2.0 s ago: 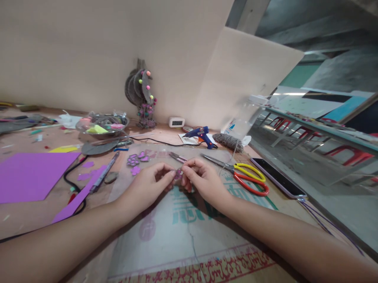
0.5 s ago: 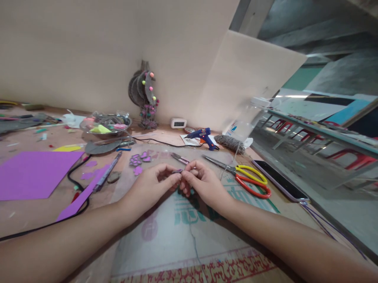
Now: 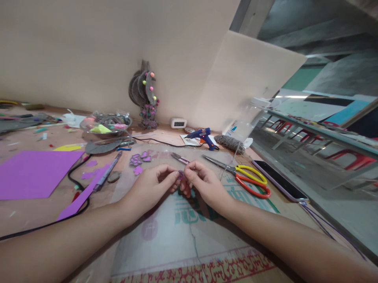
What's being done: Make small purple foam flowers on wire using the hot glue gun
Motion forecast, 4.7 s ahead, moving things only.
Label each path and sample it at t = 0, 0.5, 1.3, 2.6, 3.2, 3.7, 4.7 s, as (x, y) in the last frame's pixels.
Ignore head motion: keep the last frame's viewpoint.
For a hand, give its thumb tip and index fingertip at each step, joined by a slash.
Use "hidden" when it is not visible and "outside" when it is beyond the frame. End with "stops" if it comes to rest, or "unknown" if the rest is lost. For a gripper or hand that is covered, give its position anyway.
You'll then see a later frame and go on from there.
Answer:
left hand: (180, 173)/(182, 182) (180, 177)/(181, 173) (180, 174)/(180, 178) stops
right hand: (185, 169)/(187, 175) (182, 170)/(186, 174) (186, 168)/(185, 175) (216, 148)/(219, 147) (189, 170)/(184, 172) (187, 173)/(190, 179) (188, 171)/(183, 173)

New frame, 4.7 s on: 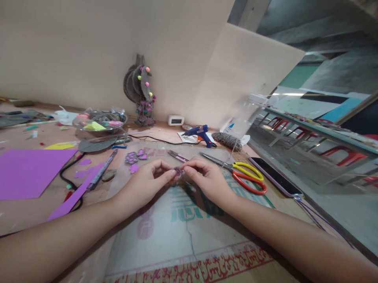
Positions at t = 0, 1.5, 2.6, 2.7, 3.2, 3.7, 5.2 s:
pink thread snips: (178, 156) (178, 156) (178, 156) (178, 156) (179, 157) (194, 154) (192, 172)
right hand: (185, 168)/(180, 170) (180, 175)/(180, 176) (182, 170)/(180, 173) (190, 161)/(183, 160) (186, 166)/(178, 159) (203, 156)/(191, 151) (195, 173)/(186, 163)

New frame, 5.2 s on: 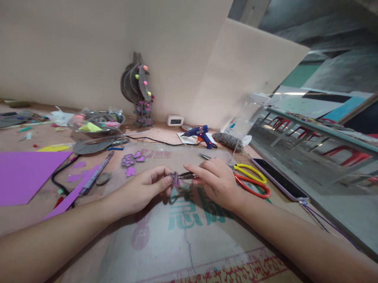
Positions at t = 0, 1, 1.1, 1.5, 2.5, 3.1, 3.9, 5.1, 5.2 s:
small purple foam flower with gray cord: (175, 178) (175, 178) (176, 179) (177, 179) (179, 189) (178, 189) (178, 190) (177, 183) (177, 181)
pink thread snips: (190, 176) (191, 175) (191, 176) (193, 170) (190, 177) (189, 179) (188, 182) (194, 167) (194, 166)
left hand: (176, 176)/(171, 187) (175, 176)/(171, 186) (175, 177)/(171, 187) (174, 178)/(169, 187) (173, 183)/(176, 189) (173, 183)/(174, 190) (173, 184)/(174, 192) (172, 180)/(172, 184) (171, 180)/(172, 183)
right hand: (194, 177)/(185, 166) (195, 179)/(185, 166) (195, 180)/(185, 166) (195, 174)/(187, 163) (195, 178)/(183, 168) (193, 181)/(182, 171) (193, 182)/(181, 172) (198, 170)/(188, 162) (198, 169)/(189, 164)

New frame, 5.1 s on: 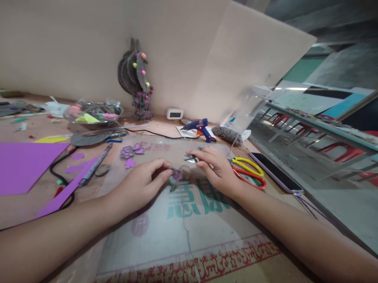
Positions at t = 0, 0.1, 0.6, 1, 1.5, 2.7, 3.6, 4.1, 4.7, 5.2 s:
small purple foam flower with gray cord: (176, 175) (177, 173) (175, 169) (174, 172) (173, 171) (173, 170) (173, 166) (180, 173) stops
pink thread snips: (193, 159) (193, 158) (194, 161) (190, 165) (186, 167) (188, 164) (191, 150) (189, 153) stops
left hand: (171, 172)/(172, 176) (171, 171)/(172, 174) (167, 168)/(171, 171) (168, 172)/(170, 174) (167, 173)/(167, 175) (168, 172)/(168, 174) (167, 164)/(167, 169) (173, 170)/(171, 176) (172, 171)/(175, 170) (174, 174)/(176, 173)
right hand: (197, 162)/(188, 154) (198, 161)/(188, 156) (197, 164)/(188, 157) (194, 167)/(185, 160) (192, 170)/(184, 161) (194, 167)/(185, 158) (195, 157)/(189, 145) (182, 173)/(180, 175) (182, 172)/(182, 177) (180, 178)/(180, 181)

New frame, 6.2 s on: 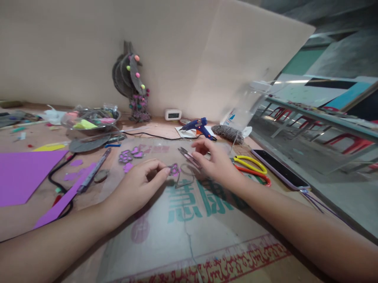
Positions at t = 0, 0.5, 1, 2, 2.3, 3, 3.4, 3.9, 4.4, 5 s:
pink thread snips: (188, 156) (194, 146) (187, 167) stops
right hand: (193, 155)/(192, 149) (201, 148)/(194, 143) (185, 174)/(184, 164) stops

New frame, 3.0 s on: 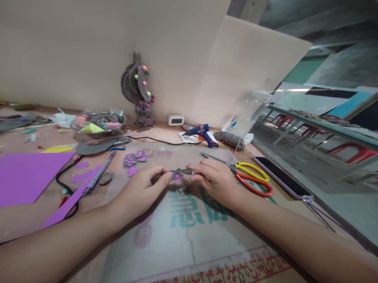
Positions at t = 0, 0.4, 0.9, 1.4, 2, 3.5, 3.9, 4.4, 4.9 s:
pink thread snips: (190, 172) (191, 171) (190, 172) (190, 173) (190, 172) (194, 159) stops
left hand: (172, 173)/(171, 184) (171, 171)/(169, 183) (172, 171)/(169, 184) (172, 172)/(170, 184) (172, 173)/(169, 184) (177, 179)/(177, 181) (174, 177)/(174, 179) (174, 174)/(173, 177) (173, 174)/(173, 178)
right hand: (191, 176)/(188, 168) (190, 176)/(188, 167) (191, 177)/(188, 167) (191, 177)/(188, 168) (190, 178)/(187, 167) (183, 177)/(185, 182) (179, 188)/(180, 191) (209, 154)/(209, 167) (214, 143)/(214, 150)

